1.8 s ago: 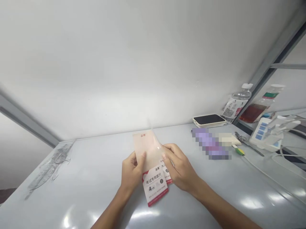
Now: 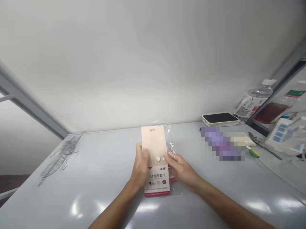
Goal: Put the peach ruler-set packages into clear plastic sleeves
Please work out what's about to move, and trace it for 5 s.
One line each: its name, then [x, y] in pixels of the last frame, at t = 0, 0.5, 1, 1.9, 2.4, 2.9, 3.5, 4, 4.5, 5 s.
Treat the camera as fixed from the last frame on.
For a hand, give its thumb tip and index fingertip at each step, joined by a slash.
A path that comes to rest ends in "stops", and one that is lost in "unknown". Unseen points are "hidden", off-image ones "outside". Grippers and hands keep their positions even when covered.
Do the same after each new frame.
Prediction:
peach ruler-set card: [155, 159] [161, 154] [166, 158] [165, 162] [164, 165] [164, 159] [163, 159] [163, 159] [167, 156] [169, 162]
clear plastic sleeve with snap: [165, 158] [168, 156] [168, 157] [165, 161] [164, 165] [164, 159] [163, 159] [163, 159] [167, 156] [169, 162]
left hand: [146, 148]/[150, 148] [153, 150]/[153, 159] [156, 158]/[152, 168] [160, 157]/[161, 166] [160, 156]/[160, 166] [140, 142]/[136, 154] [153, 157]/[151, 166] [154, 155]/[150, 161] [158, 154]/[157, 155] [159, 163]/[163, 159]
right hand: [166, 153]/[155, 153] [169, 150]/[159, 151] [165, 157]/[160, 160] [164, 164]/[156, 163] [163, 165]/[158, 168] [172, 152]/[184, 162] [171, 157]/[178, 165] [170, 158]/[175, 162] [167, 155]/[165, 158] [168, 163]/[170, 171]

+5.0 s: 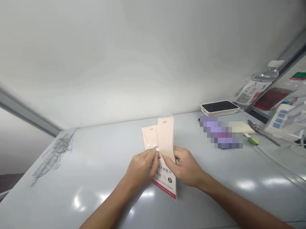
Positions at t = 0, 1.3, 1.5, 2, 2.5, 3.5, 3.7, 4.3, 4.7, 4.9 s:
peach ruler-set card: [165, 156] [165, 155] [165, 148] [161, 150] [129, 150] stops
peach ruler-set card: hidden hidden hidden hidden [163, 151] [165, 150] [166, 154] [165, 160] [165, 157] [164, 157]
clear plastic sleeve with snap: [165, 155] [165, 156] [165, 147] [162, 148] [187, 141] stops
clear plastic sleeve with snap: hidden hidden hidden hidden [163, 151] [166, 150] [167, 154] [165, 159] [165, 156] [165, 156]
left hand: [155, 157]/[160, 152] [154, 151]/[154, 145] [148, 146]/[144, 136] [151, 145]/[152, 152] [122, 142]/[121, 145] [156, 153]/[158, 147] [156, 155]/[160, 152] [156, 154]/[157, 159] [157, 155]/[161, 159] [157, 156]/[159, 162]
right hand: [164, 156]/[167, 164] [163, 156]/[159, 158] [165, 151]/[158, 155] [165, 145]/[164, 153] [186, 131]/[189, 132] [164, 150]/[161, 153] [165, 153]/[164, 158] [163, 157]/[162, 165] [163, 154]/[161, 161] [162, 155]/[160, 162]

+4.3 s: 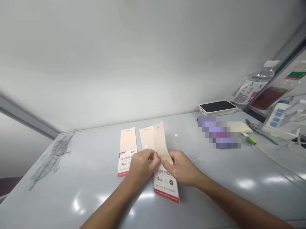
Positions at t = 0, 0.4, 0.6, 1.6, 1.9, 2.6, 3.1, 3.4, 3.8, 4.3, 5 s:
peach ruler-set card: [164, 161] [164, 158] [163, 158] [159, 156] [160, 152] [128, 150] stops
peach ruler-set card: [148, 145] [148, 145] [148, 145] [148, 145] [148, 145] [148, 145] [152, 150] [161, 149] [163, 154] [164, 156] [162, 145]
clear plastic sleeve with snap: [164, 160] [164, 157] [164, 157] [161, 156] [162, 150] [188, 144] stops
clear plastic sleeve with snap: [148, 145] [148, 145] [148, 145] [148, 145] [148, 145] [148, 145] [152, 150] [162, 149] [164, 153] [164, 156] [162, 142]
left hand: [155, 155]/[157, 160] [156, 156]/[160, 160] [156, 157]/[158, 163] [151, 148]/[153, 148] [150, 145]/[152, 144] [121, 143]/[121, 147] [147, 150]/[146, 153] [153, 150]/[154, 152] [155, 152]/[160, 152] [156, 155]/[160, 158] [149, 143]/[152, 144]
right hand: [162, 158]/[162, 166] [162, 156]/[160, 162] [161, 157]/[159, 163] [159, 154]/[156, 156] [162, 147]/[160, 155] [184, 133]/[189, 133] [175, 137]/[175, 138] [161, 149]/[159, 146] [163, 152]/[159, 155] [163, 154]/[168, 166] [164, 144]/[161, 148]

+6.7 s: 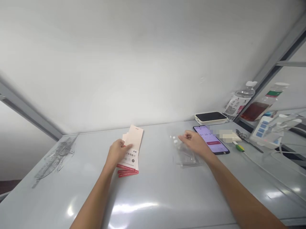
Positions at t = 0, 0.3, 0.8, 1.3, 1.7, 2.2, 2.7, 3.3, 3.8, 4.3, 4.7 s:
peach ruler-set card: [132, 148] [143, 145] [147, 146] [144, 142] [146, 145] [152, 150] [157, 153] [163, 159] [162, 157] [163, 157] [165, 158]
clear plastic sleeve with snap: [185, 148] [177, 141] [172, 143] [172, 151] [169, 150] [170, 151] [163, 154] [166, 157] [163, 155] [163, 157] [165, 157]
left hand: [133, 144]/[126, 147] [143, 143]/[142, 148] [146, 146]/[145, 149] [143, 144]/[143, 146] [145, 145]/[146, 146] [149, 148]/[150, 153] [150, 152]/[148, 162] [152, 151]/[146, 161] [151, 156]/[147, 164] [152, 154]/[147, 163] [158, 158]/[148, 159]
right hand: [180, 137]/[187, 142] [176, 138]/[182, 145] [175, 144]/[180, 152] [175, 140]/[169, 143] [170, 141]/[162, 134] [172, 138]/[163, 132] [167, 142]/[156, 141] [167, 142]/[159, 149] [160, 152]/[154, 155] [159, 153]/[155, 155] [165, 146]/[161, 157]

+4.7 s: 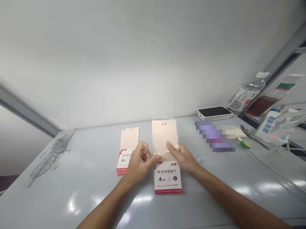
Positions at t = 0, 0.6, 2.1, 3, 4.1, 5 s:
peach ruler-set card: [128, 149] [128, 149] [128, 149] [130, 149] [148, 148] [151, 150]
peach ruler-set card: [166, 156] [165, 161] [147, 139] stops
clear plastic sleeve with snap: [190, 144] [190, 144] [190, 144] [191, 145] [168, 146] [174, 147]
clear plastic sleeve with snap: [166, 155] [165, 160] [147, 139] stops
left hand: [159, 156]/[148, 157] [162, 157]/[159, 169] [143, 144]/[135, 141] [135, 149]/[121, 149] [148, 146]/[148, 142] unknown
right hand: [167, 143]/[161, 155] [165, 147]/[164, 162] [182, 136]/[188, 138] [190, 137]/[192, 139] [173, 146]/[176, 150] [179, 145]/[173, 124]

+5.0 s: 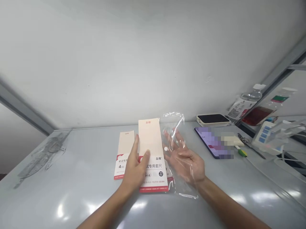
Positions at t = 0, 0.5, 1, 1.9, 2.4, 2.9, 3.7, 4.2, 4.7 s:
peach ruler-set card: [151, 156] [153, 157] [153, 158] [158, 164] [162, 163] [163, 160] [161, 158] [157, 160] [157, 160]
clear plastic sleeve with snap: [178, 155] [178, 156] [179, 157] [167, 162] [163, 162] [163, 159] [161, 157] [158, 160] [158, 160]
right hand: [179, 151]/[173, 129] [179, 146]/[170, 130] [182, 142]/[175, 127] [163, 153]/[157, 159] [159, 157]/[155, 157] [163, 154]/[158, 158] [162, 152]/[161, 160] [176, 143]/[179, 144] [177, 143]/[186, 146]

